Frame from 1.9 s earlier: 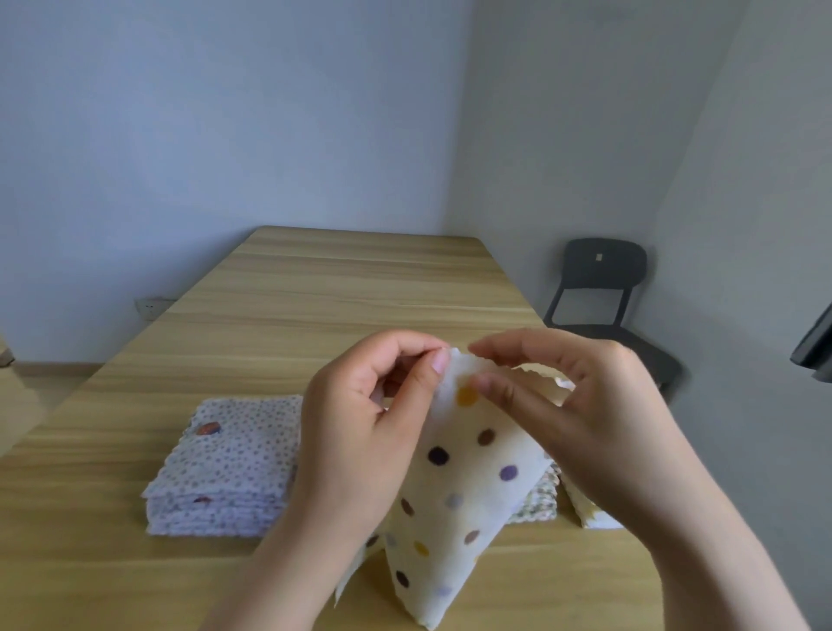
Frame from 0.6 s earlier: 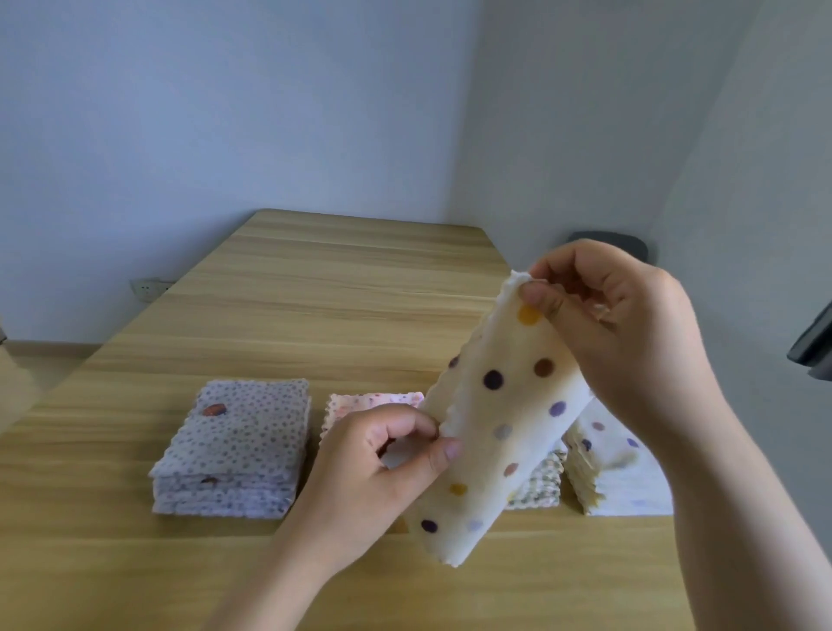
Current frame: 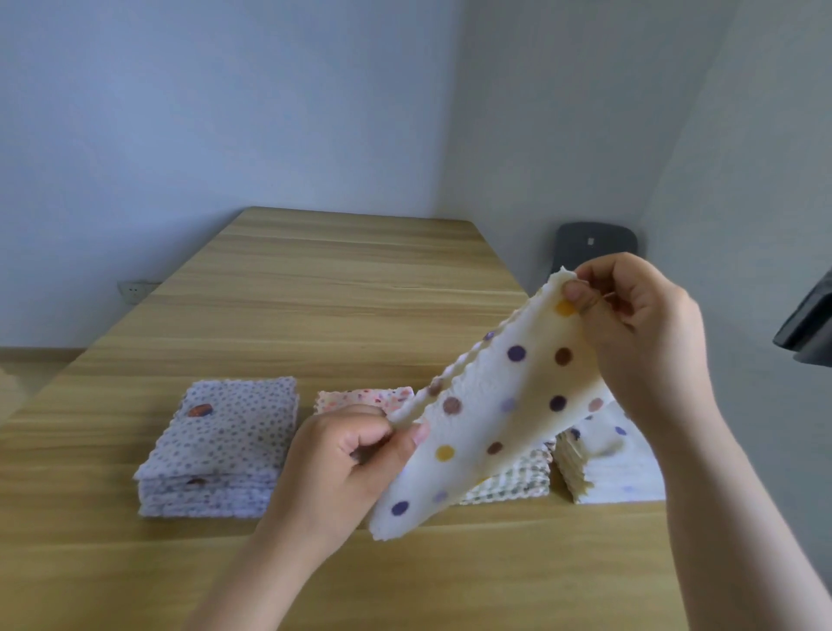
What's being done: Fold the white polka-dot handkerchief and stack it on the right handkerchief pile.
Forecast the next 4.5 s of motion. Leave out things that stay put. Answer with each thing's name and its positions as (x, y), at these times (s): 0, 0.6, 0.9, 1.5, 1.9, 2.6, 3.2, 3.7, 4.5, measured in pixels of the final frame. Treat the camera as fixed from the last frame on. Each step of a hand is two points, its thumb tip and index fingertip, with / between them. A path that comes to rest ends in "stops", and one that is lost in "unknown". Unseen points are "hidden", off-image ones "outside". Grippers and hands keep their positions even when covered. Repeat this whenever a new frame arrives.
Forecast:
white polka-dot handkerchief: (501, 406) (487, 411) (478, 412) (469, 393) (462, 406) (459, 455) (436, 472) (422, 461) (431, 483)
left hand: (425, 430)/(365, 472) (385, 428)/(323, 475) (362, 417)/(365, 430) (345, 360)/(343, 377) (338, 356)/(318, 375) (354, 390)/(332, 429) (418, 384)/(411, 413) (394, 410)/(378, 434) (408, 413)/(417, 431)
right hand: (576, 284)/(574, 290) (590, 304)/(589, 307) (597, 309)/(596, 314) (620, 317)/(618, 322) (614, 341)/(607, 346) (547, 375)/(549, 388) (461, 413)/(445, 405) (463, 433)/(449, 404) (433, 412)/(453, 410)

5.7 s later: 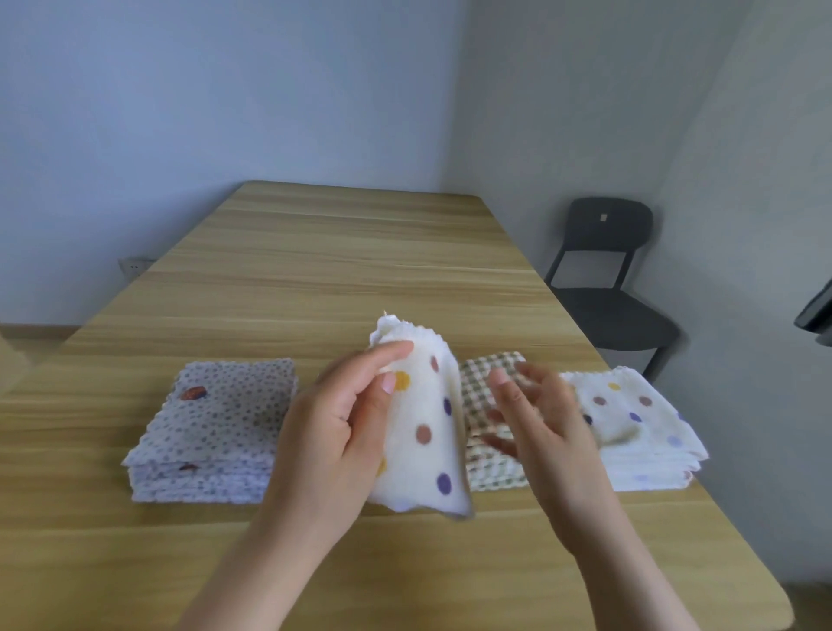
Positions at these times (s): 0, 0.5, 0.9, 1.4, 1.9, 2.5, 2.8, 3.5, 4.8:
white polka-dot handkerchief: (419, 419) (408, 368) (424, 366) (525, 387) (651, 374) (631, 403) (630, 416) (617, 417) (645, 408)
left hand: (381, 379)/(414, 350) (388, 355)/(385, 300) (423, 369)/(389, 295) (529, 351)/(518, 298) (641, 383)/(614, 310) (636, 415)/(590, 354) (640, 434)/(587, 365) (631, 440)/(590, 374) (569, 544)/(587, 515)
right hand: (495, 366)/(500, 362) (452, 436)/(469, 374) (514, 423)/(499, 414) (557, 370)/(521, 385) (698, 361)/(685, 370) (681, 393)/(679, 387) (684, 409)/(685, 394) (634, 408)/(620, 381) (658, 539)/(647, 520)

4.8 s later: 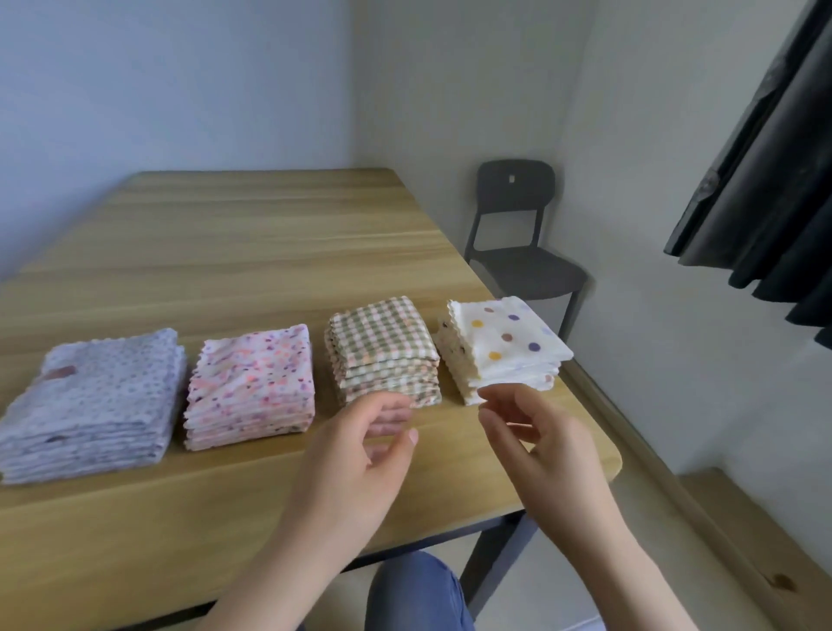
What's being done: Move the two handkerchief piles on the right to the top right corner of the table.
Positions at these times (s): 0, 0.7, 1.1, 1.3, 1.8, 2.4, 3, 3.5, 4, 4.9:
white polka-dot handkerchief: (507, 333) (507, 333) (507, 333) (507, 333) (507, 333) (507, 333) (507, 333) (507, 333) (482, 326) (456, 271)
white polka-dot handkerchief pile: (501, 362) (501, 362) (501, 362) (501, 362) (501, 362) (501, 362) (501, 362) (501, 362) (478, 333) (451, 277)
green checkered handkerchief pile: (382, 351) (382, 351) (382, 351) (382, 351) (382, 351) (382, 351) (382, 351) (382, 351) (389, 328) (381, 279)
left hand: (414, 431)/(423, 403) (391, 118)/(403, 93) outside outside outside outside (526, 289)/(467, 265) (442, 401)/(398, 300) (429, 379)/(401, 307) (418, 309)/(386, 272)
right hand: (486, 414)/(476, 400) (457, 122)/(447, 111) outside outside outside outside (613, 250)/(574, 230) (494, 386)/(469, 320) (496, 399)/(465, 335) (471, 329)/(445, 289)

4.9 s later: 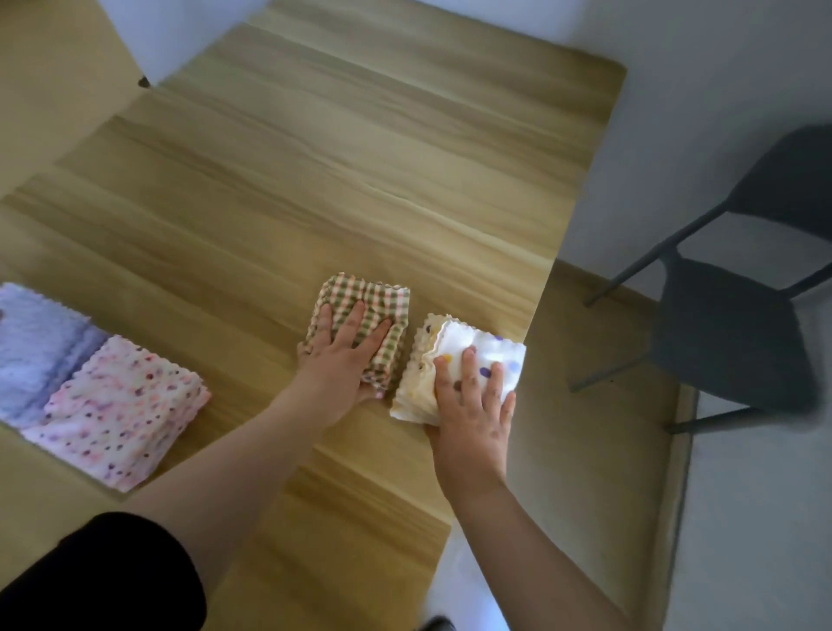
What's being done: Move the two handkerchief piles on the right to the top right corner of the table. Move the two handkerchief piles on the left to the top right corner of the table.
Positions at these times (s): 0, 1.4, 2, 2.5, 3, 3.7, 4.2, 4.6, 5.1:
white polka-dot handkerchief: (471, 372) (560, 161) (582, 82) (594, 61) stops
white polka-dot handkerchief pile: (459, 375) (546, 177) (569, 101) (581, 81) stops
green checkered handkerchief pile: (356, 333) (454, 167) (490, 98) (514, 71) (522, 61) stops
left hand: (384, 389)/(386, 315) (480, 199)/(478, 151) (511, 119)/(515, 76) (534, 87)/(539, 48) (540, 74)/(548, 37) (551, 48)/(536, 25) (494, 141)/(472, 123) (373, 292)/(343, 269) (200, 400)/(169, 383)
right hand: (431, 453)/(446, 378) (531, 212)/(533, 166) (554, 120)/(562, 77) (562, 99)/(574, 58) (568, 94)/(579, 56) (585, 25)/(588, 6) (528, 111)/(519, 106) (414, 240)/(401, 220) (262, 321)/(254, 298)

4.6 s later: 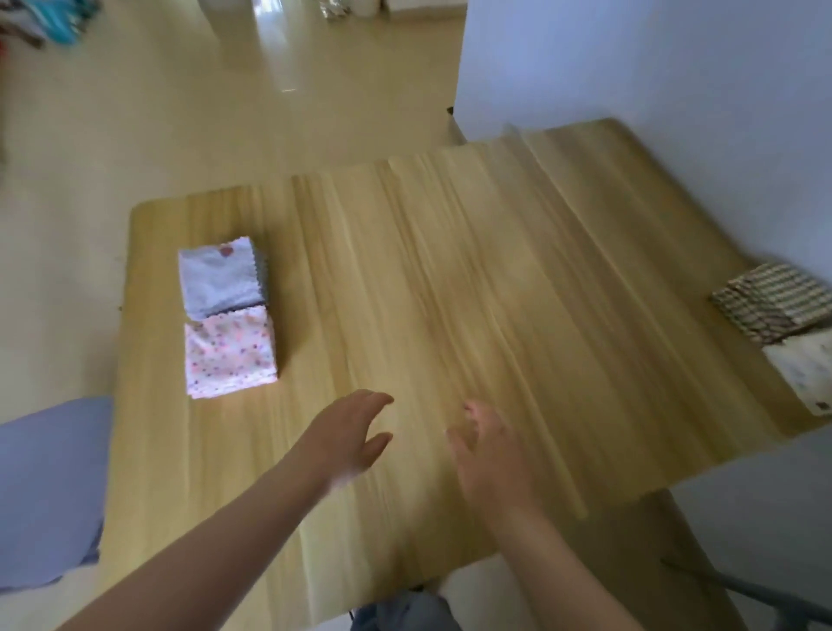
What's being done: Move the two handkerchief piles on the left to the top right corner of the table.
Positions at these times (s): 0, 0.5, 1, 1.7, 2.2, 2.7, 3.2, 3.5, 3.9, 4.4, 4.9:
pink speckled handkerchief pile: (230, 351) (230, 351) (230, 351) (238, 355) (270, 360) (354, 369) (425, 390) (456, 391) (535, 389) (618, 378) (631, 341)
lavender floral handkerchief pile: (221, 277) (221, 277) (221, 277) (240, 281) (262, 290) (338, 301) (397, 318) (433, 323) (502, 320) (581, 310) (598, 280)
left hand: (392, 427)/(394, 389) (249, 398)/(250, 370) (185, 307)/(174, 312) (208, 280)/(200, 302) (233, 287)/(226, 301) (318, 301)/(308, 310) (381, 320)/(369, 326) (416, 324)/(402, 334) (496, 322)/(480, 330) (578, 312)/(563, 329) (593, 277)/(578, 294)
right hand: (448, 419)/(461, 391) (316, 384)/(330, 361) (235, 344)/(283, 339) (233, 345)/(261, 347) (266, 350)/(295, 344) (352, 358)/(379, 350) (426, 381)/(449, 372) (458, 383)/(484, 376) (542, 378)/(565, 369) (625, 367)/(644, 358) (642, 328)/(659, 326)

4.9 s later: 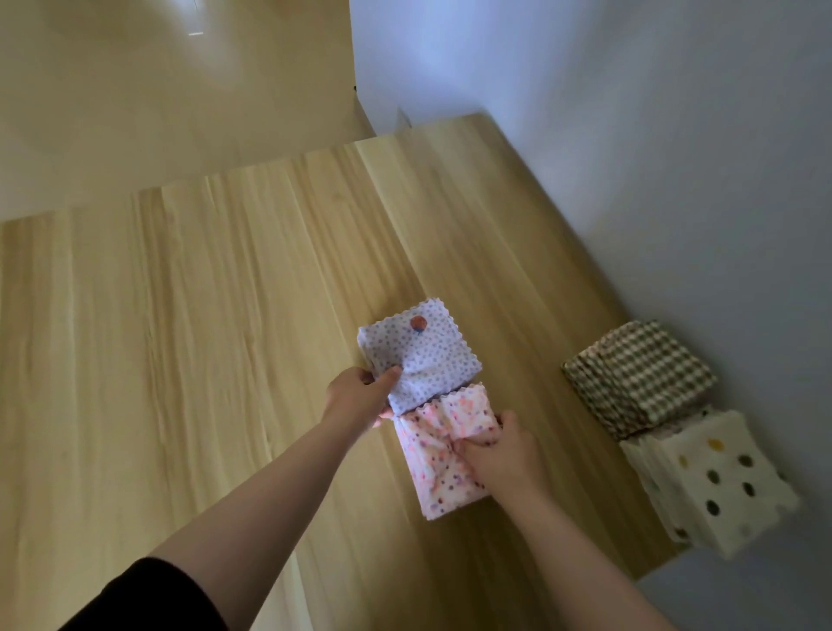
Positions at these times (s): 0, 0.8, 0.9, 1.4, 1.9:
pink speckled handkerchief pile: (449, 449) (548, 305) (558, 301) (584, 291) (587, 280)
lavender floral handkerchief pile: (420, 354) (504, 237) (512, 229) (535, 212) (543, 205)
left hand: (395, 364)/(383, 384) (488, 245)/(477, 264) (498, 236)/(486, 250) (522, 217)/(507, 233) (527, 209)/(516, 227)
right hand: (455, 437)/(485, 425) (559, 298)/(572, 290) (565, 294)/(580, 286) (588, 284)/(605, 283) (598, 273)/(613, 266)

